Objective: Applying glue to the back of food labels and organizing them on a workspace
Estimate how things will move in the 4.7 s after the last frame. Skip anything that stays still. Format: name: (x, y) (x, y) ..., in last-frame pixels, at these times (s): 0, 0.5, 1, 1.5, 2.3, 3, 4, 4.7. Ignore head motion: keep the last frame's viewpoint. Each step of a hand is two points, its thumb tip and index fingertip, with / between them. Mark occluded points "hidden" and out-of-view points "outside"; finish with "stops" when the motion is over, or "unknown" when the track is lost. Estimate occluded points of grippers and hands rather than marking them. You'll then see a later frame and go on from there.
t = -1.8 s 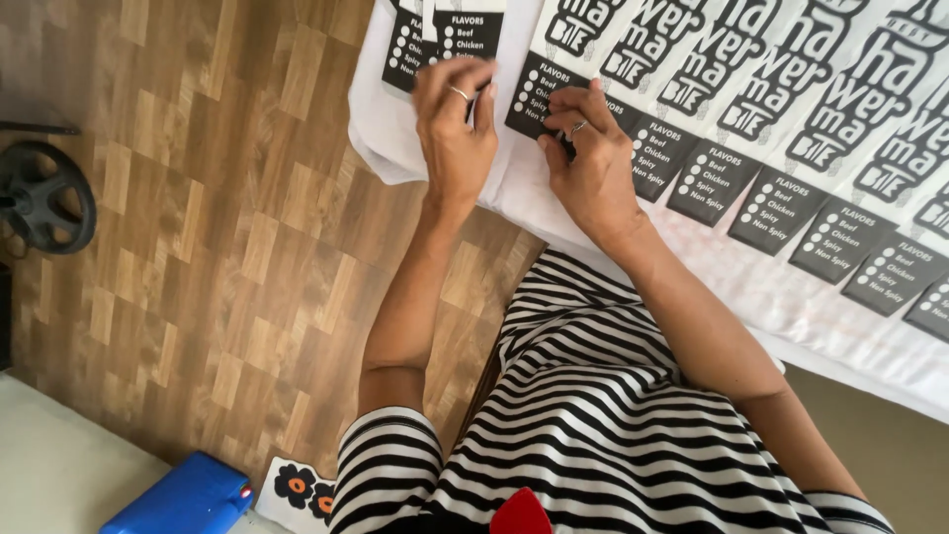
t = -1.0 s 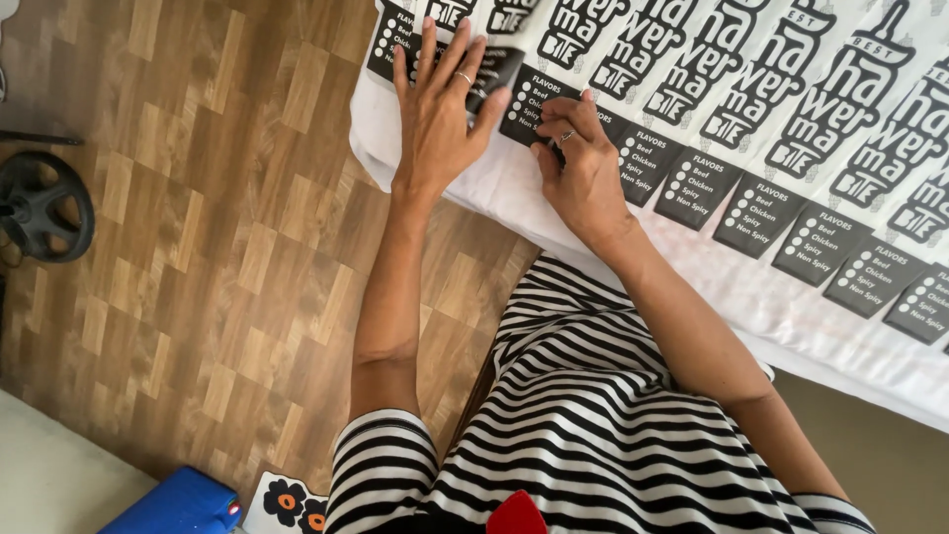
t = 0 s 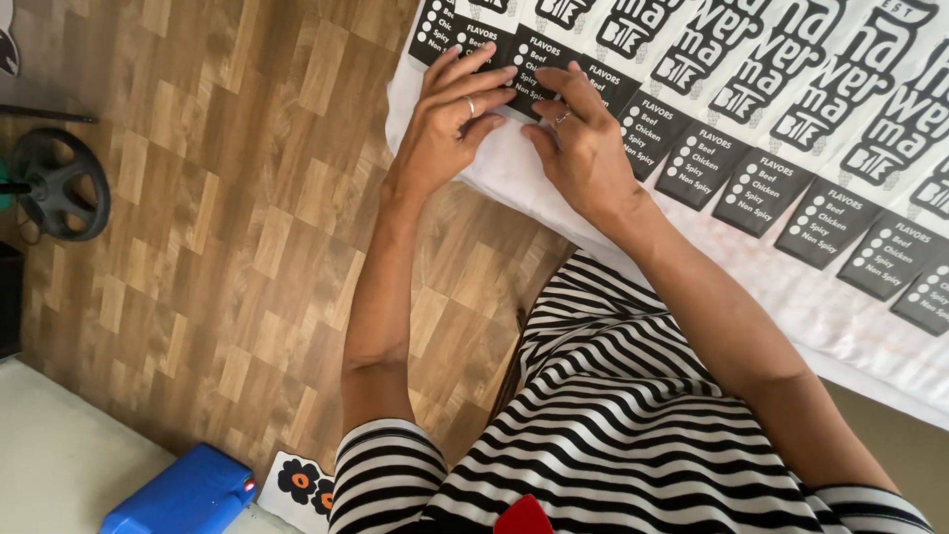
black and white shawarma label: (486, 27) (480, 34) (481, 38) outside stops
left hand: (507, 113)/(515, 93) (512, 100)/(516, 96) (505, 92)/(518, 89) (465, 65)/(463, 20) (486, 56)/(478, 31) (420, 81)/(424, 72) (453, 76)/(455, 81) (466, 74)/(458, 69)
right hand: (528, 124)/(539, 109) (534, 110)/(540, 114) (543, 110)/(540, 107) (543, 107)/(542, 104) (613, 152)/(611, 155) (941, 238)/(917, 250) (468, 96)/(480, 89) (489, 92)/(494, 92)

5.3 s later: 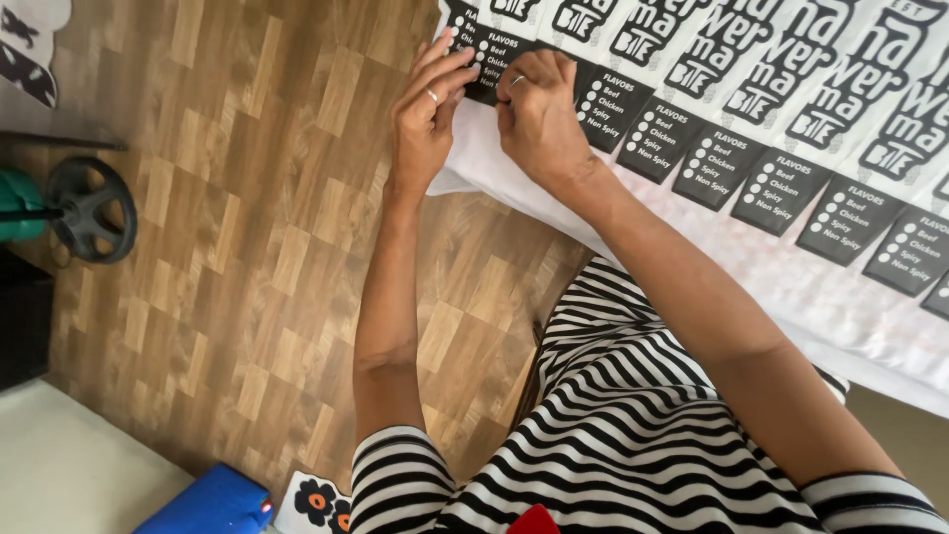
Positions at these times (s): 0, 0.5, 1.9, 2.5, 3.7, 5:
left hand: (457, 82)/(481, 71) (513, 116)/(516, 87) outside outside outside outside
right hand: (514, 103)/(503, 96) (871, 213)/(900, 223) outside outside outside outside

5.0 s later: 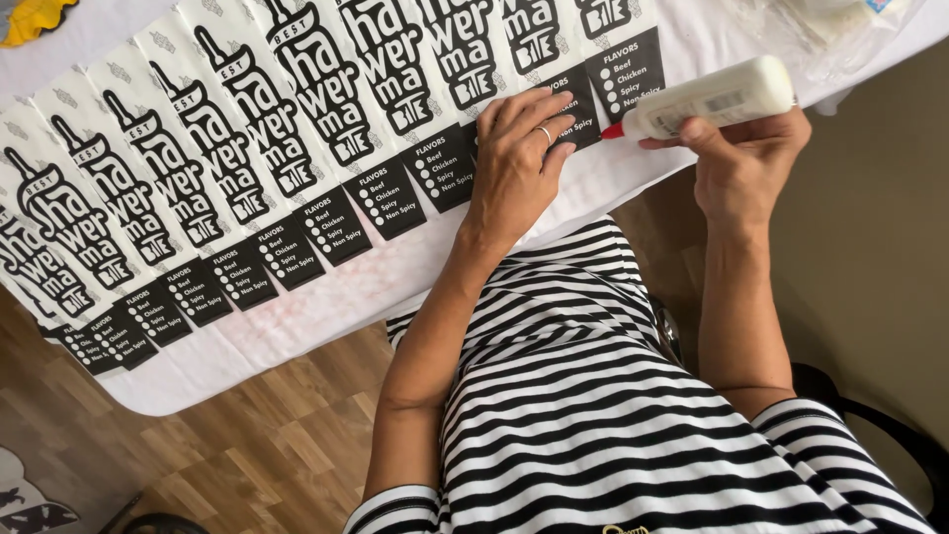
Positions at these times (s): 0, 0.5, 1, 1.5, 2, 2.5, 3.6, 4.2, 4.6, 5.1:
white glue bottle with red tip: (707, 101) (668, 110) (630, 120) (577, 144) (579, 145) (620, 131) (521, 159) (540, 151) (447, 188) (481, 170)
left hand: (573, 146)/(573, 121) (547, 127)/(571, 120) (510, 181)/(504, 153) (520, 196)/(502, 150) (491, 165)/(504, 156) (451, 178)/(453, 165) (449, 199)/(436, 188) (391, 204)/(391, 192) (408, 250)/(381, 213) (403, 234)/(383, 218)
right hand: (679, 123)/(699, 112) (649, 133)/(669, 111) (615, 143)/(624, 114) (559, 174)/(582, 137) (557, 173)/(575, 144) (604, 151)/(615, 130) (506, 191)/(518, 161) (523, 175)/(536, 150) (434, 218)/(448, 184) (465, 207)/(476, 168)

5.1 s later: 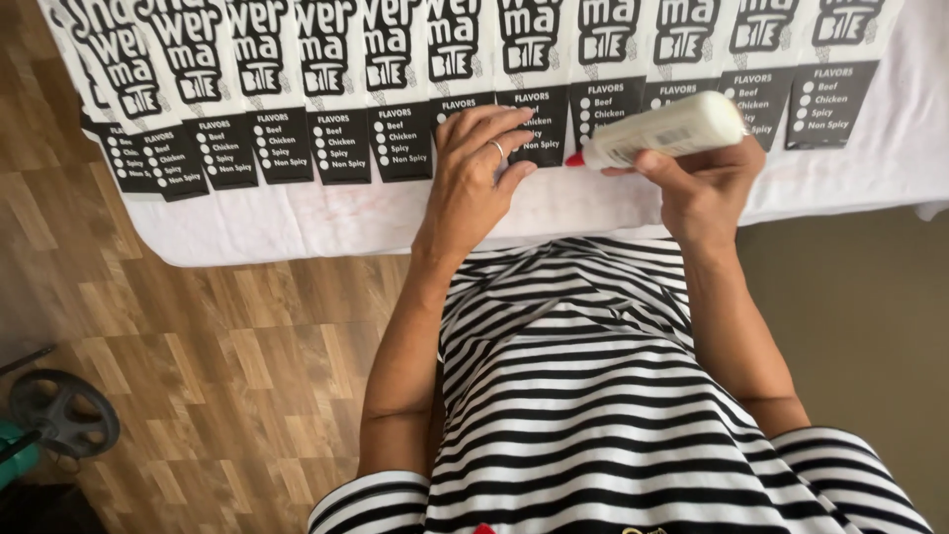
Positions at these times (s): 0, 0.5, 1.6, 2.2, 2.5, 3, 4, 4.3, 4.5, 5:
white glue bottle with red tip: (663, 132) (646, 135) (638, 133) (569, 134) (552, 137) (575, 131) (531, 125) (472, 140) (430, 141) (480, 136)
left hand: (538, 169)/(532, 143) (531, 154)/(532, 140) (503, 144)/(527, 143) (458, 171)/(449, 156) (459, 186)/(448, 157) (459, 169)/(447, 158) (398, 160)/(388, 150) (407, 194)/(390, 154) (407, 199)/(389, 156) (407, 175)/(391, 152)
right hand: (627, 163)/(654, 129) (612, 164)/(646, 129) (607, 164)/(640, 124) (535, 169)/(568, 128) (536, 165)/(562, 128) (542, 162)/(567, 125) (499, 163)/(526, 119) (453, 170)/(473, 130) (426, 170)/(442, 132) (460, 166)/(480, 130)

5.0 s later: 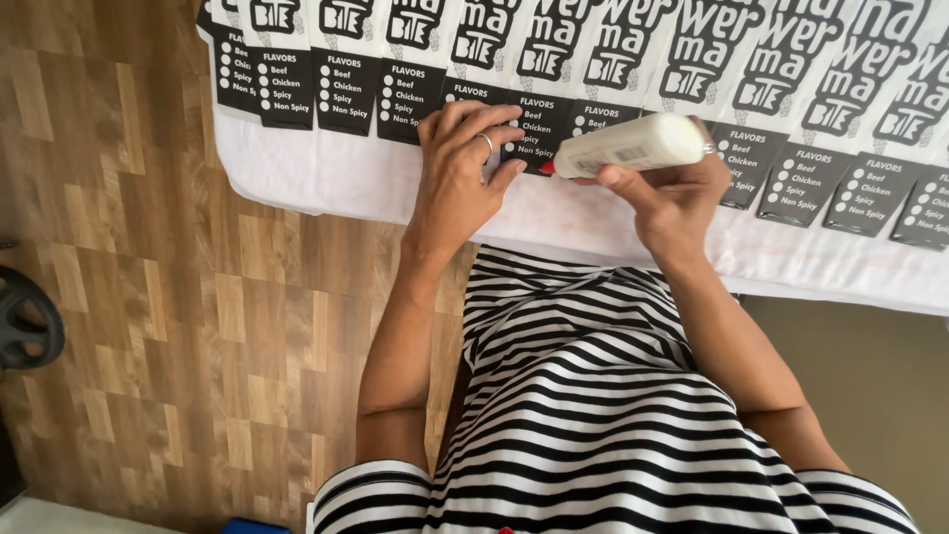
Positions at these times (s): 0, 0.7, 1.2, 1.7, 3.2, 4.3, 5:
white glue bottle with red tip: (629, 147) (650, 128) (519, 121) (556, 117) (403, 79) (482, 91) (330, 71)
left hand: (526, 165)/(523, 138) (473, 129)/(471, 110) (451, 173)/(460, 125) (456, 153)/(459, 127) (369, 159)/(387, 106) (356, 124)/(380, 96) (312, 152)/(318, 103)
right hand: (601, 171)/(627, 141) (619, 159)/(636, 130) (493, 150)/(509, 123) (525, 146)/(542, 123) (383, 112)/(403, 81) (453, 121)/(465, 94) (308, 104)/(322, 68)

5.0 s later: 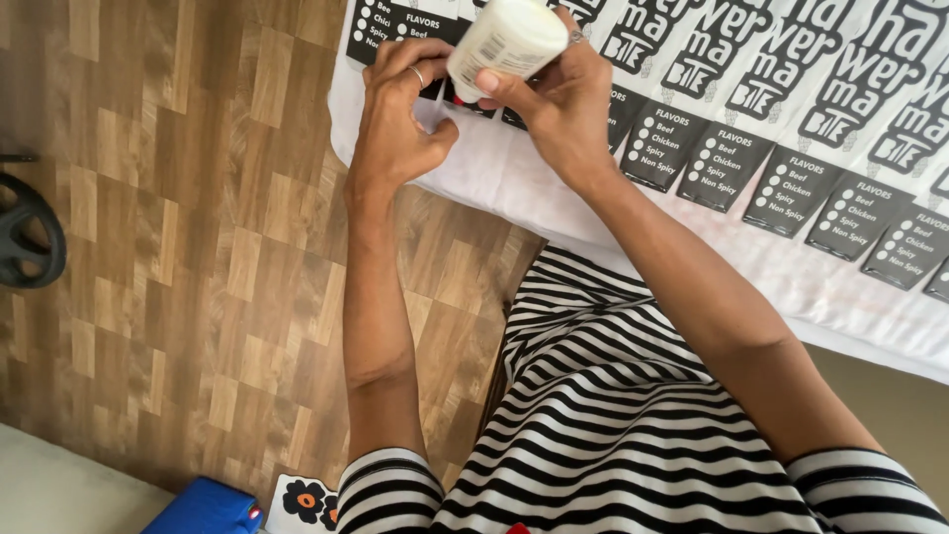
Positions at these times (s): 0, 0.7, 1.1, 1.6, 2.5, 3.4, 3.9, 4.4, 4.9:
white glue bottle with red tip: (504, 46) (523, 53) (549, 66) (470, 29) (462, 31) (809, 118) outside outside outside
left hand: (440, 123)/(461, 76) (447, 97)/(461, 74) (418, 91)/(460, 73) (397, 84)/(399, 57) (396, 86)/(396, 58) (377, 124)/(405, 89) (917, 230)/outside outside outside
right hand: (475, 75)/(493, 41) (491, 83)/(512, 52) (515, 95)/(539, 59) (446, 61)/(466, 22) (438, 61)/(456, 24) (792, 139)/(800, 85) outside outside outside

